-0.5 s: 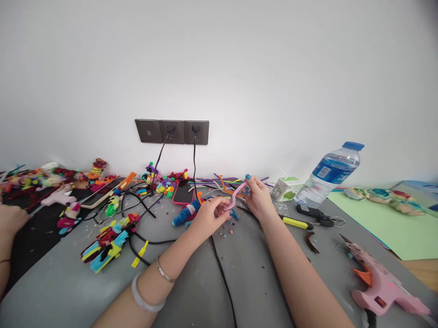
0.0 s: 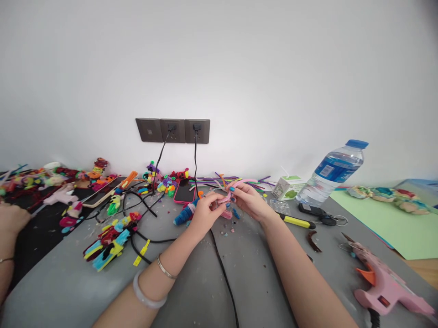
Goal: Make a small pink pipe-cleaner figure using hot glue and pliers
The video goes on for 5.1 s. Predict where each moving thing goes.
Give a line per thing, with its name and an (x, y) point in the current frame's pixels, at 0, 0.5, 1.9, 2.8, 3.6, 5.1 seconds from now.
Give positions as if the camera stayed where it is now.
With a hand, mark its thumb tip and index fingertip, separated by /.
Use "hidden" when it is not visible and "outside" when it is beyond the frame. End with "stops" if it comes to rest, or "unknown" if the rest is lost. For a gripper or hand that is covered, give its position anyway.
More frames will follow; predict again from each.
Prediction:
pink pipe cleaner: (229, 195) (227, 194) (229, 186) (238, 183) (239, 183) (221, 198)
left hand: (228, 205)/(229, 201) (220, 193)/(216, 188) (233, 203)/(227, 200) (235, 207)/(233, 206) (220, 190)/(220, 195) (211, 186)/(209, 189)
right hand: (230, 188)/(228, 191) (227, 196)/(229, 195) (228, 188)/(227, 190) (233, 184)/(235, 187) (240, 180)/(239, 187) (226, 197)/(229, 200)

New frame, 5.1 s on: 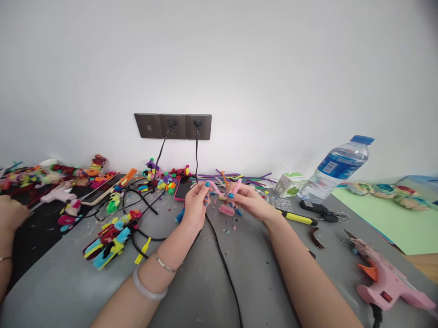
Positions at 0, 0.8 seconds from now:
pink pipe cleaner: (223, 195) (242, 198)
left hand: (213, 183)/(211, 187) (248, 217)/(242, 223)
right hand: (229, 195)/(231, 198) (233, 184)/(238, 196)

